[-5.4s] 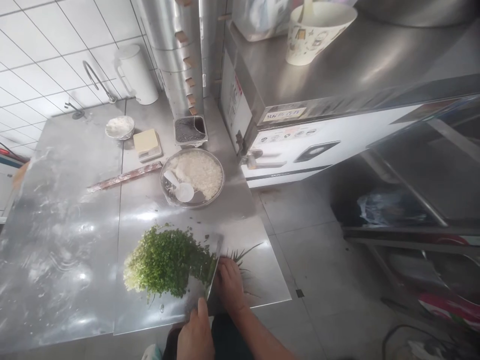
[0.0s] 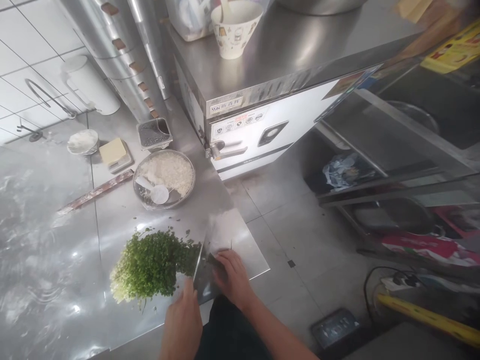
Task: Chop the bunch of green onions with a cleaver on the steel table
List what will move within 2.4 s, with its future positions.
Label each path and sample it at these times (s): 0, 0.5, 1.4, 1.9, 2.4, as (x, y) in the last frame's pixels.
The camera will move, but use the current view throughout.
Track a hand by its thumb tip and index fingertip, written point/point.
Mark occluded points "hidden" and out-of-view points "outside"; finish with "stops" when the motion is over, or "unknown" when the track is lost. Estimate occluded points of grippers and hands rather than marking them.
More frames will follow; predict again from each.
steel cleaver: (199, 260) (218, 246) (211, 255) (216, 249) (218, 245)
bunch of green onions: (215, 265) (222, 261) (222, 265) (224, 269) (226, 269)
left hand: (191, 293)/(195, 288) (200, 291)/(207, 277) (200, 291)/(206, 283) (207, 283)/(211, 278) (214, 283)/(214, 273)
right hand: (216, 269)/(215, 259) (217, 269)/(213, 266) (223, 271)/(222, 262) (224, 274)/(224, 262) (227, 274)/(228, 268)

